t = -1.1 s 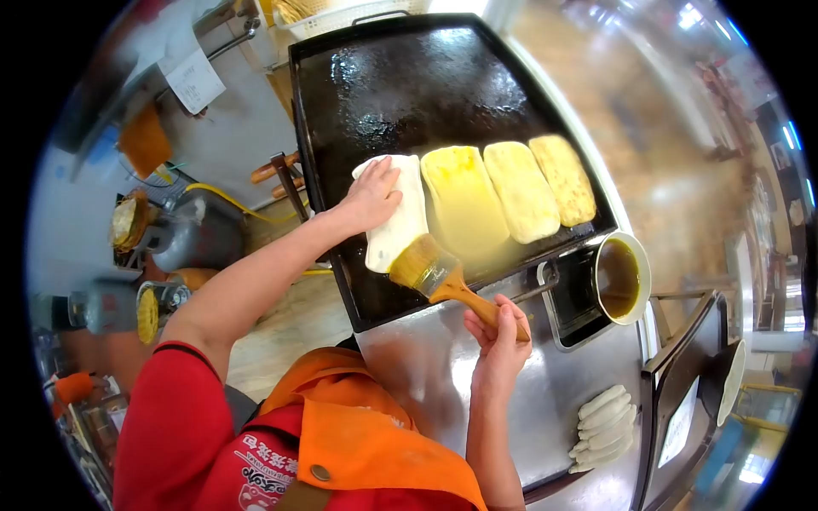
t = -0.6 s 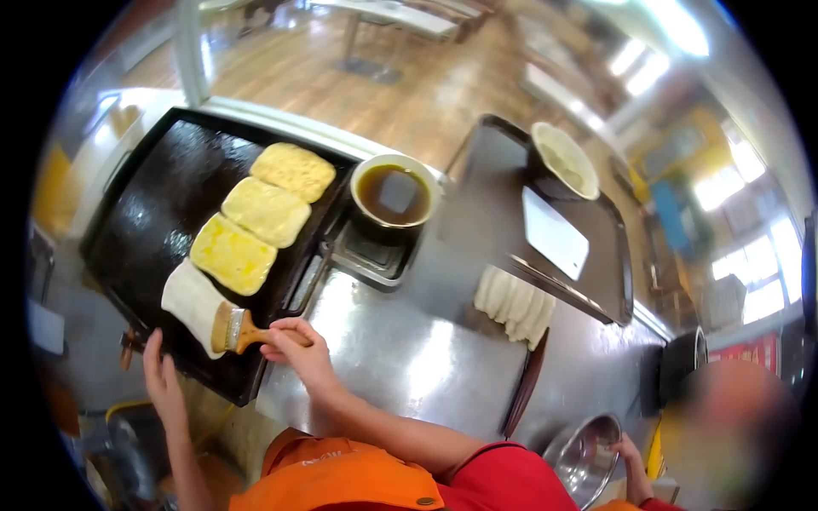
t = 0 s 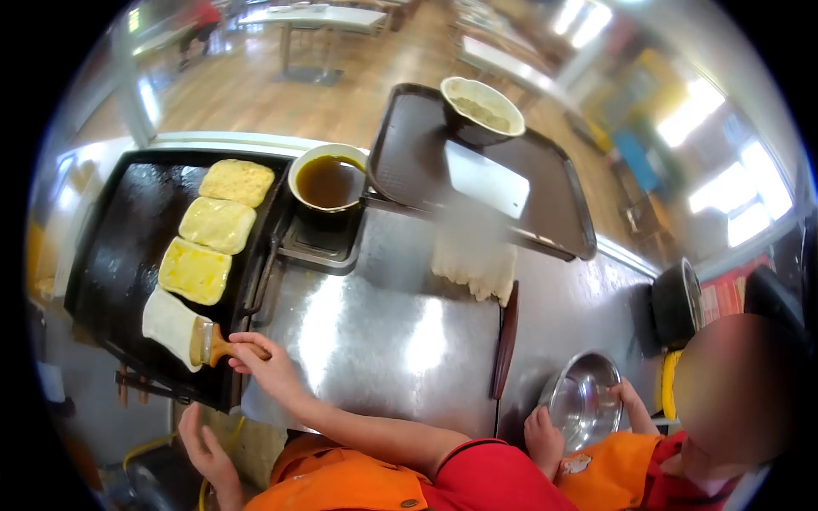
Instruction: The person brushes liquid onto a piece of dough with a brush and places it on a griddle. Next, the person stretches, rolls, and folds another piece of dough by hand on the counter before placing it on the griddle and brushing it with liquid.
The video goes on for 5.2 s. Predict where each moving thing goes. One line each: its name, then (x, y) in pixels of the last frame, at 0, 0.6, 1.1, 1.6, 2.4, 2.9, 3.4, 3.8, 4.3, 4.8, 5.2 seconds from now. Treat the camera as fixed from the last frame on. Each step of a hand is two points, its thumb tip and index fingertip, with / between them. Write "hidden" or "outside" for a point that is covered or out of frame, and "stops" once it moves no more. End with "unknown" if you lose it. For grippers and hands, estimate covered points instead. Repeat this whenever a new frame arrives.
wooden-handled basting brush: (219, 346) (213, 361) (206, 364) (188, 358) (168, 330) (144, 318) (122, 344) (125, 358) (144, 336) (171, 384) (173, 392)
left hand: (202, 430)/(194, 406) (196, 409)/(202, 398) (188, 399)/(196, 389) (204, 425)/(209, 417) (187, 438)/(186, 431) (172, 442)/(170, 434) (170, 441)/(167, 434) (171, 440)/(171, 433) (188, 439)/(196, 439) (209, 440)/(221, 445) (222, 441)/(234, 448)
right hand: (237, 344)/(229, 338) (231, 352)/(227, 344) (229, 354)/(227, 346) (222, 360)/(223, 355) (200, 325)/(205, 321) (169, 308)/(176, 304) (163, 390)/(140, 378) (166, 400)/(148, 385) (164, 368)/(154, 360) (195, 416)/(183, 404) (203, 429)/(192, 417)

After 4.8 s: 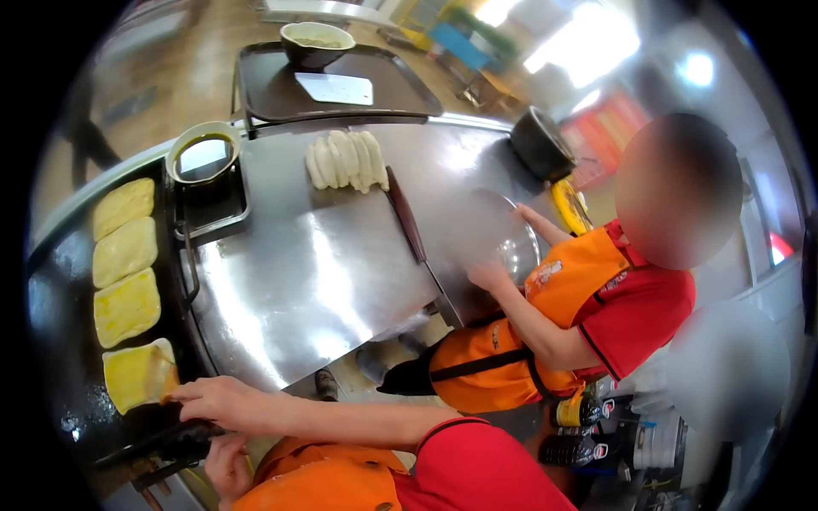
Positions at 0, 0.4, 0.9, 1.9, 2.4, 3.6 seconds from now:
wooden-handled basting brush: (169, 386) (176, 386) (156, 372) (165, 399) (187, 309) (270, 184)
left hand: (234, 448)/(246, 441) (244, 438)/(257, 434) (242, 449)/(253, 438) (252, 452)/(253, 438) unknown
right hand: (208, 426)/(191, 420) (222, 431)/(206, 424) (200, 411)/(188, 410) (223, 420)/(204, 421) (241, 364)/(222, 354) (363, 338)/(353, 330)

